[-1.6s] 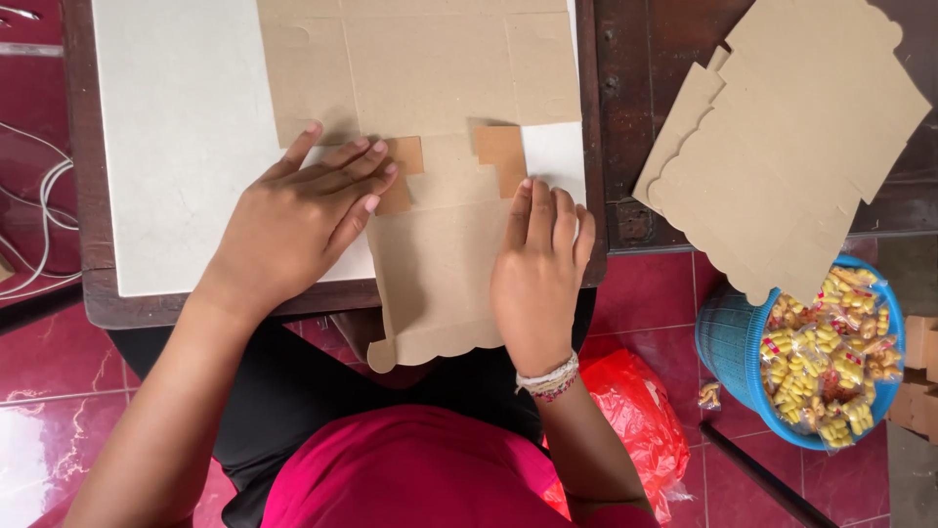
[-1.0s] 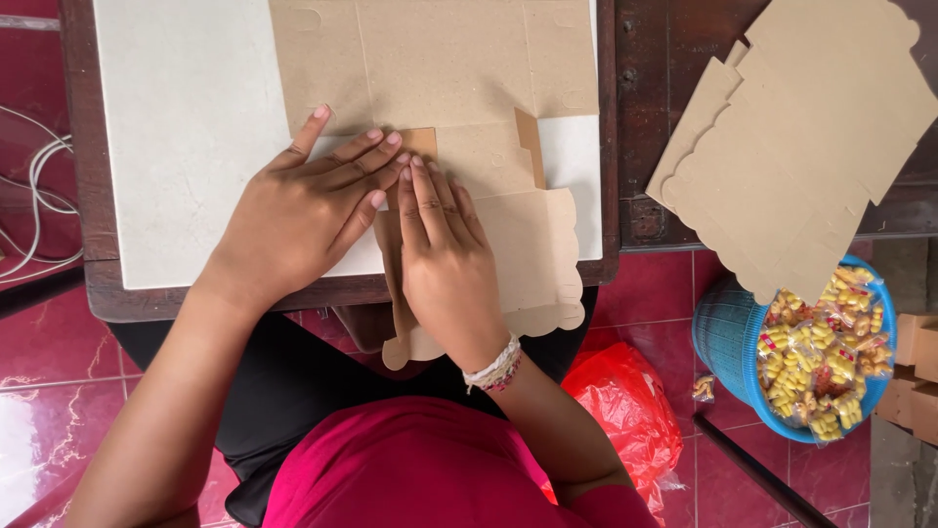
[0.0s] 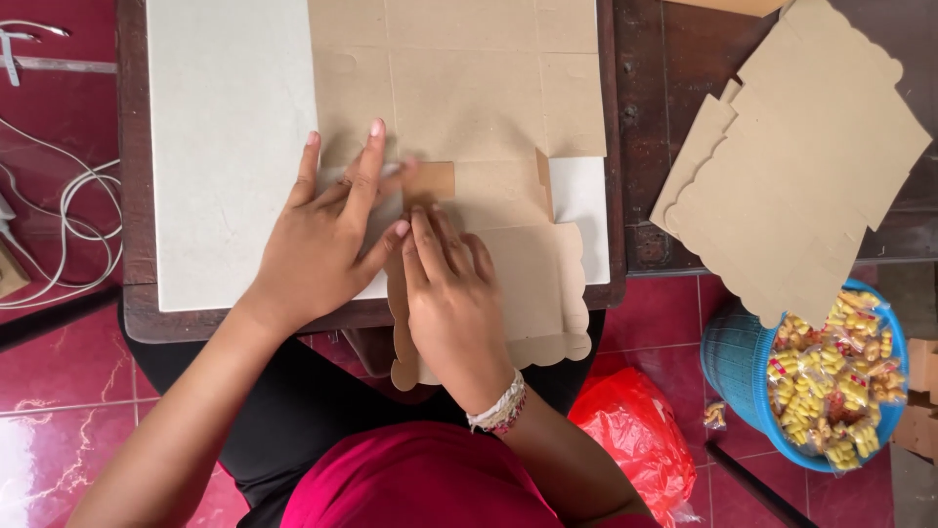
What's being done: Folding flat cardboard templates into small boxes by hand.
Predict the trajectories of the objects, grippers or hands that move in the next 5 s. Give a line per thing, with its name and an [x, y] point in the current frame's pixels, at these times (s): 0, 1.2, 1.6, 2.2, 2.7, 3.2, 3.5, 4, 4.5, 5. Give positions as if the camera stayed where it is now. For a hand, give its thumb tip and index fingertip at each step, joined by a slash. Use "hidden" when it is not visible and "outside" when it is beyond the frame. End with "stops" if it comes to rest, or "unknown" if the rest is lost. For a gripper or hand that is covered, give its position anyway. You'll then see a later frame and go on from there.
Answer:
brown cardboard box template: [476, 176] [464, 179] [475, 166] [468, 197] [469, 187] outside [472, 8] [478, 1] [477, 19] [466, 23]
left hand: [411, 224]/[380, 137] [376, 195]/[384, 142] [375, 199]/[414, 151] [382, 191]/[388, 188] [357, 172]/[364, 158] [344, 73]/[363, 45] [340, 123]/[368, 48] [381, 13]/outside [380, 25]/outside outside/[382, 17]
right hand: [422, 261]/[408, 236] [425, 246]/[405, 202] [456, 252]/[410, 213] [619, 179]/[552, 174] [586, 173]/[570, 123] [559, 103]/[561, 98] [567, 87]/[570, 70] [565, 62]/[613, 65] [556, 72]/[597, 36] [467, 73]/[466, 73]

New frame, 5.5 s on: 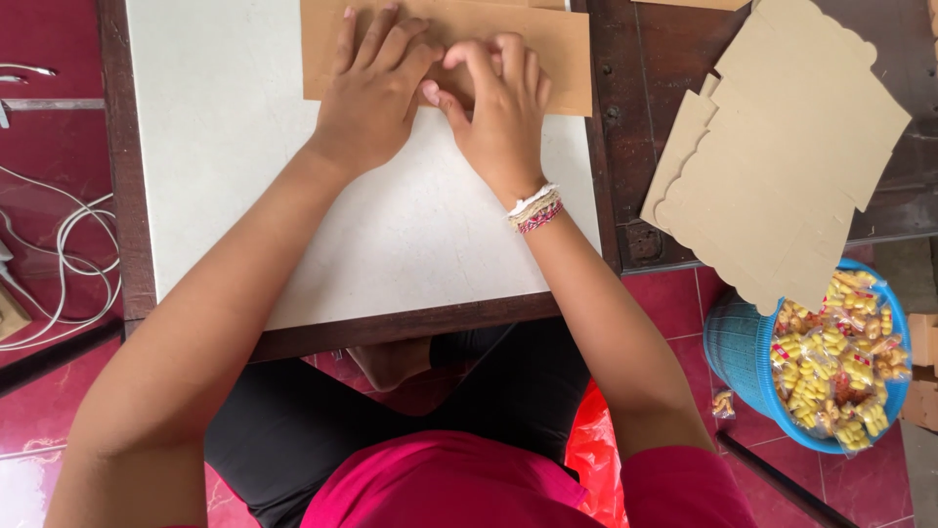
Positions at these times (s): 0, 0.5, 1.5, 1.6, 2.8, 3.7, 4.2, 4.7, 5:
brown cardboard box template: [447, 29] [459, 36] [478, 41] [480, 44] [445, 25] [484, 13] [306, 76] [342, 106] [304, 105]
left hand: [429, 78]/[434, 55] [428, 84]/[444, 53] [424, 80]/[444, 52] [423, 80]/[444, 52] [364, 82]/outside [338, 20]/[309, 37] unknown
right hand: [432, 89]/[449, 69] [467, 89]/[537, 8] [535, 91]/[567, 29] [538, 91]/[563, 31] [547, 89]/[580, 36] [586, 72]/[607, 82] [544, 108]/[513, 84] [526, 134]/[494, 95] [506, 135]/[485, 98]

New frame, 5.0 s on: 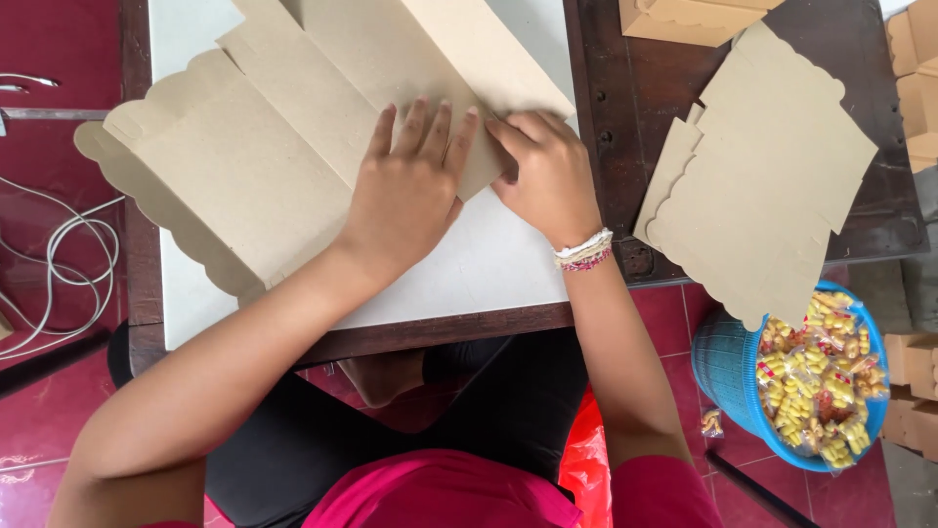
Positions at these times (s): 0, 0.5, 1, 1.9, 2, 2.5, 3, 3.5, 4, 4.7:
brown cardboard box template: [315, 125] [311, 77] [317, 62] [311, 71] [309, 70] [304, 76] [311, 79] [313, 85] [311, 86] [295, 70]
left hand: [455, 191]/[473, 111] [358, 161]/[431, 163] [485, 207]/[495, 138] [455, 141]/[430, 156] [448, 131]/[427, 146] [440, 145]/[455, 124] [446, 158]/[451, 109] [451, 163]/[479, 130] [455, 163]/[476, 132] [446, 163]/[447, 129]
right hand: [505, 158]/[487, 123] [549, 153]/[485, 121] [544, 143]/[492, 117] [539, 143]/[506, 117] [535, 145]/[503, 121] [528, 155]/[493, 130] [491, 128]/[513, 101] [491, 121]/[522, 71] [488, 128]/[519, 85] [514, 121]/[491, 104]

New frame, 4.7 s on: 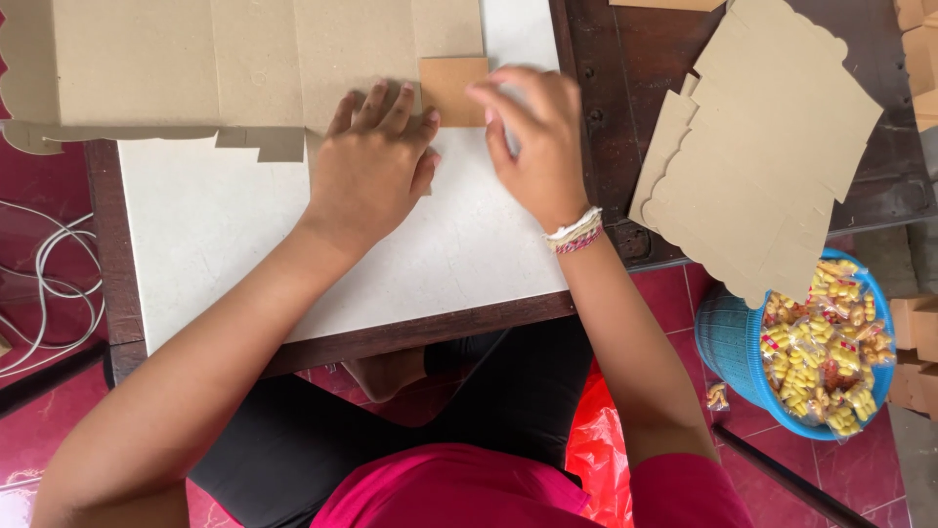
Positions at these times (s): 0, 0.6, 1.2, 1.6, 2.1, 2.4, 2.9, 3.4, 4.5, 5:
brown cardboard box template: [261, 66] [261, 70] [276, 73] [379, 105] [401, 116] [404, 118] [414, 131] stops
left hand: [431, 154]/[429, 118] [434, 152]/[430, 113] [431, 182]/[432, 151] [435, 264]/[393, 193] [451, 283]/[428, 227] [487, 281]/[486, 219] [497, 279]/[499, 208] [514, 276]/[507, 199] [500, 254]/[517, 208] [504, 254]/[516, 208]
right hand: [498, 107]/[472, 90] [498, 154]/[468, 128] [551, 165]/[521, 146] [552, 196]/[561, 156] [547, 212]/[573, 180] [547, 217]/[587, 172] [533, 231]/[554, 206] [521, 262]/[497, 221] [540, 284]/[505, 234] [545, 287]/[516, 246]

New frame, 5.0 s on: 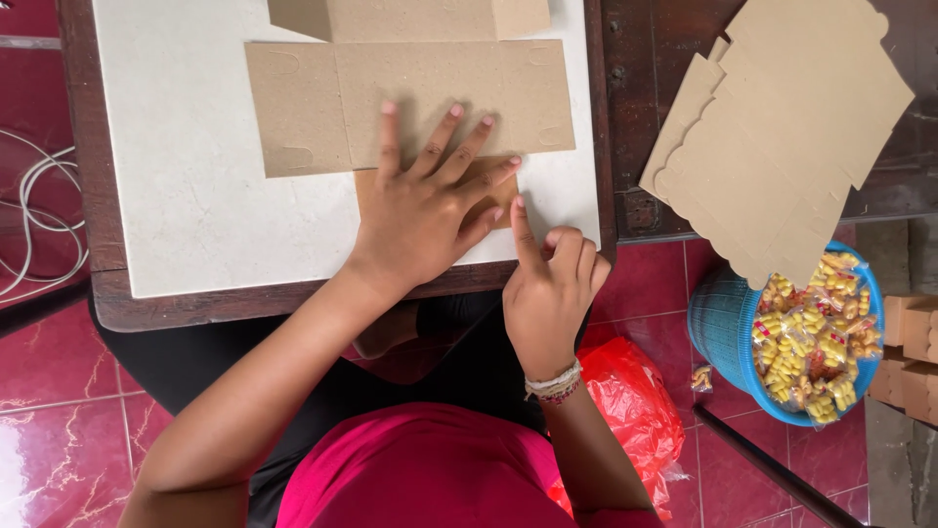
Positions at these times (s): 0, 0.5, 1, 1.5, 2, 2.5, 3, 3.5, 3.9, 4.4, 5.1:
brown cardboard box template: [413, 70] [414, 72] [414, 69] [411, 59] [413, 59] [425, 61] [418, 25] [434, 40] [436, 67] [440, 84] [454, 114]
left hand: [505, 210]/[521, 161] [500, 206]/[522, 147] [497, 206]/[507, 137] [498, 210]/[507, 137] [499, 203]/[507, 134] [544, 245]/[534, 244] [477, 248]/[486, 214] [480, 255]/[492, 226] [463, 264]/[458, 250] [411, 221]/[404, 217] [403, 208]/[408, 198]
right hand: [544, 248]/[517, 202] [521, 254]/[518, 198] [510, 218]/[511, 170] [516, 201]/[509, 166] [522, 224]/[514, 177] [511, 221]/[514, 194] [513, 215]/[488, 141] [487, 216]/[478, 162] [499, 212]/[511, 207] [471, 238]/[474, 242] [463, 267]/[458, 279]

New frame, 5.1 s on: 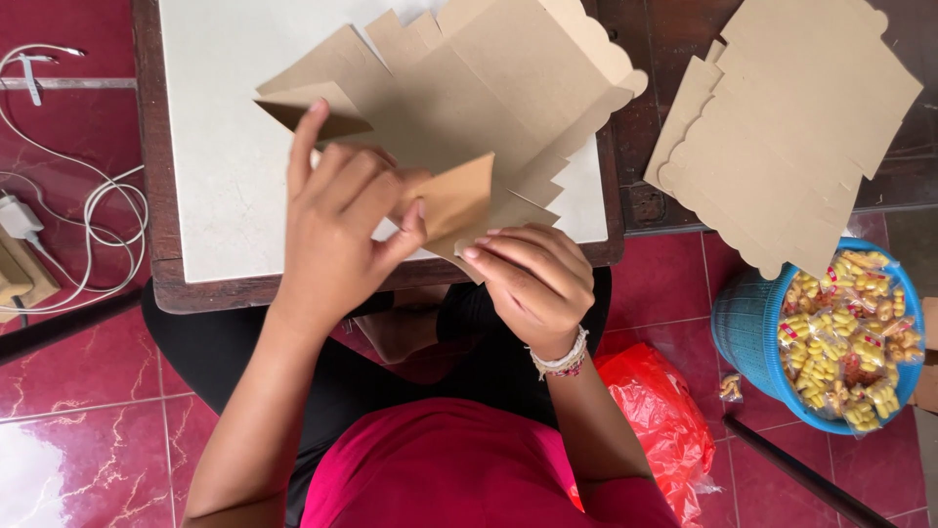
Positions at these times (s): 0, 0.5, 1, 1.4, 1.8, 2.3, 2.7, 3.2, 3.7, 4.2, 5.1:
brown cardboard box template: [462, 106] [473, 115] [476, 113] [481, 111] [473, 113] [477, 116] [480, 115] [479, 115] [479, 119] [482, 120] [472, 111]
left hand: [419, 190]/[423, 182] [429, 209]/[440, 207] [429, 219]/[429, 231] [415, 221]/[412, 245] [416, 217]/[388, 253] [419, 222]/[413, 246] [427, 221]/[418, 243] [427, 219]/[405, 246] [433, 223]/[413, 252] [438, 221]/[401, 247] [419, 216]/[433, 238]
right hand: [473, 244]/[468, 252] [466, 235]/[460, 247] [448, 238]/[447, 252] [432, 238]/[429, 250] [430, 240]/[429, 250] [428, 236]/[427, 245] [425, 236]/[426, 237] [441, 242]/[437, 251] [439, 231]/[433, 240] [452, 219]/[440, 231] [446, 218]/[465, 216]

